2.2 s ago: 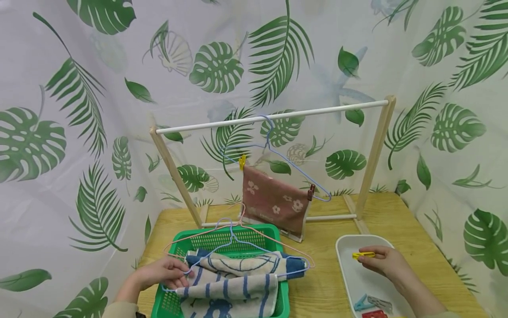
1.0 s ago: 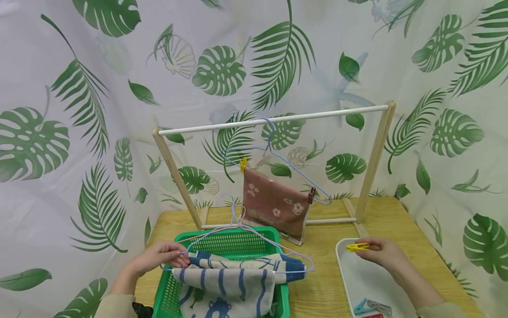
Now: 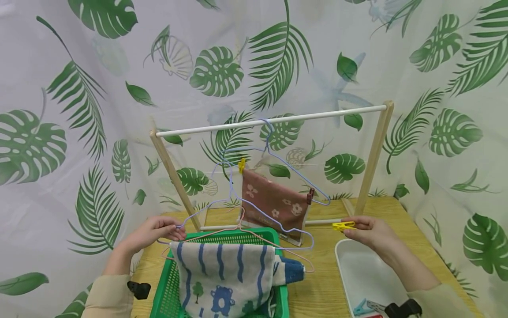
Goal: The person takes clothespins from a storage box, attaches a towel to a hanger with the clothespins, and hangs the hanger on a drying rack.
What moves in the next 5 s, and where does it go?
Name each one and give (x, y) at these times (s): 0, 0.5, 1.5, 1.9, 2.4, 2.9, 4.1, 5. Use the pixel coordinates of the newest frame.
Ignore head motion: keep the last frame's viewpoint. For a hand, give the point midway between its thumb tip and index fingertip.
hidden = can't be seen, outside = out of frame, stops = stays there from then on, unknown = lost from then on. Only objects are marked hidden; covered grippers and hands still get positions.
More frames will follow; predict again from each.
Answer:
blue wire hanger: (237, 210) (240, 192) (246, 170) (250, 143) (254, 133) (261, 125) (275, 135) (279, 139)
white towel with blue wavy stripes: (225, 277) (223, 267) (220, 239) (232, 219) (246, 211) (260, 206) (276, 209) (279, 214)
yellow clothespin: (344, 226) (338, 222) (337, 210) (342, 191) (351, 172) (351, 162) (357, 164) (350, 175)
left hand: (196, 222) (197, 208) (192, 177) (191, 160) (196, 156) (204, 153) (224, 160) (228, 164)
right hand: (341, 221) (338, 217) (335, 206) (339, 186) (349, 171) (350, 158) (359, 162) (356, 173)

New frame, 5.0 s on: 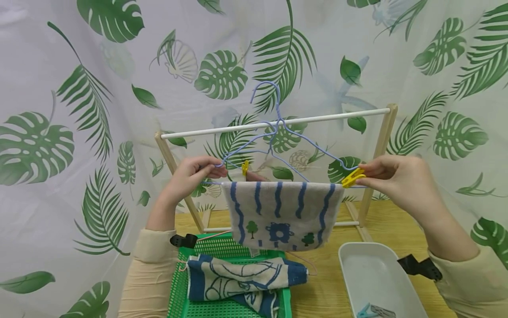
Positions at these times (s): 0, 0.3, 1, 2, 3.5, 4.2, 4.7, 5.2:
right hand: (359, 176) (360, 176) (356, 174) (350, 178) (349, 173) (350, 173) (348, 167) (346, 174)

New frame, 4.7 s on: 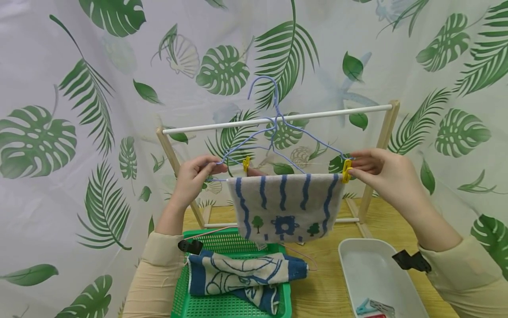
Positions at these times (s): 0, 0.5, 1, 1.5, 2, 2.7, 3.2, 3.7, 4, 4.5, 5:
blue wire hanger: (282, 134) (282, 137) (284, 140) (282, 142) (272, 134) (265, 119) (264, 120) (266, 123) stops
white towel with blue wavy stripes: (285, 208) (285, 210) (286, 214) (285, 217) (277, 207) (274, 196) (273, 195) (276, 198) stops
yellow clothespin: (347, 170) (347, 174) (350, 183) (346, 186) (339, 170) (335, 153) stops
left hand: (231, 162) (231, 165) (231, 167) (230, 167) (221, 160) (215, 153) (215, 152) (218, 154) stops
right hand: (350, 164) (347, 171) (348, 179) (344, 181) (370, 172) (378, 214) (383, 243) (383, 260) (383, 271) (381, 292) (372, 300)

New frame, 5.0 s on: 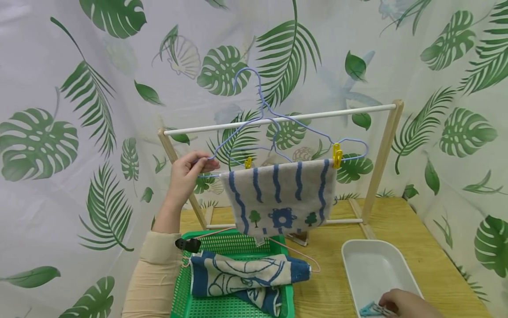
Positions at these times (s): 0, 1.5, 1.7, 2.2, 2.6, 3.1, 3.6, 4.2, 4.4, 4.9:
blue wire hanger: (268, 125) (271, 127) (271, 127) (273, 129) (273, 130) (275, 130) (276, 129) (278, 132) stops
white towel with blue wavy stripes: (279, 199) (280, 201) (280, 201) (281, 203) (282, 203) (283, 203) (284, 201) (285, 203) stops
yellow clothespin: (337, 156) (338, 159) (338, 159) (339, 162) (339, 163) (340, 164) (341, 164) (343, 167) stops
gray clothespin: (383, 310) (383, 302) (382, 300) (379, 291) (378, 282) (375, 274) (369, 262) (358, 239) (357, 233) (348, 217)
left hand: (222, 158) (224, 159) (224, 159) (226, 161) (226, 162) (228, 162) (230, 161) (231, 162) stops
right hand: (376, 302) (374, 292) (374, 290) (371, 278) (373, 268) (371, 261) (369, 251) (356, 229) (356, 223) (350, 208)

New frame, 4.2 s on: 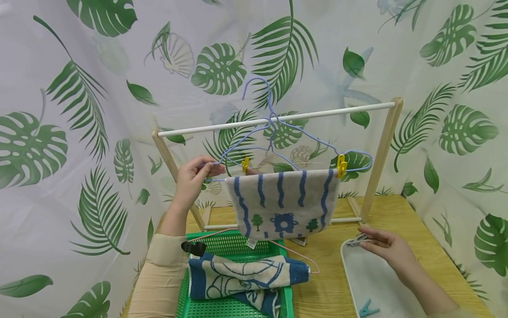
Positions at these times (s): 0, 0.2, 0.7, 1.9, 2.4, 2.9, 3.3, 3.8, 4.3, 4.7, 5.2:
blue wire hanger: (275, 132) (276, 132) (277, 133) (282, 136) (283, 137) (284, 136) (287, 135) (290, 135) stops
yellow clothespin: (341, 167) (343, 167) (345, 167) (346, 165) (348, 167) (351, 169) (354, 168) (356, 170) stops
gray clothespin: (358, 240) (356, 235) (347, 219) (319, 188) (301, 179) (283, 176) (274, 175) (261, 171) (253, 172) (246, 174) (242, 175)
left hand: (228, 163) (228, 163) (231, 164) (232, 165) (234, 165) (236, 165) stops
right hand: (356, 229) (355, 224) (349, 208) (323, 181) (308, 173) (291, 170) (281, 169) (271, 165) (264, 168) (258, 169) (254, 171)

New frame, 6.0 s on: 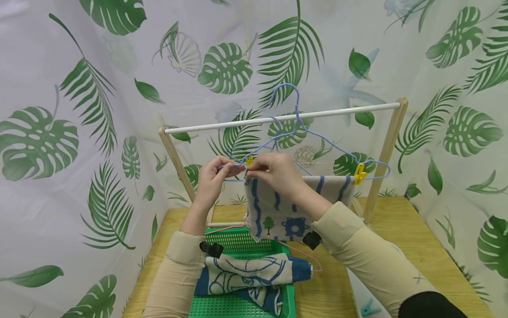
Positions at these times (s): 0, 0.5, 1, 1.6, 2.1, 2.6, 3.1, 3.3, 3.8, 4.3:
yellow clothespin: (360, 174) (358, 175) (359, 175) (360, 177) (358, 178) (355, 177) (354, 177) (351, 177) (351, 179) (350, 181)
right hand: (256, 172) (255, 171) (257, 170) (255, 171) (256, 172) (264, 170) (281, 161) (289, 155) (312, 138) (334, 136)

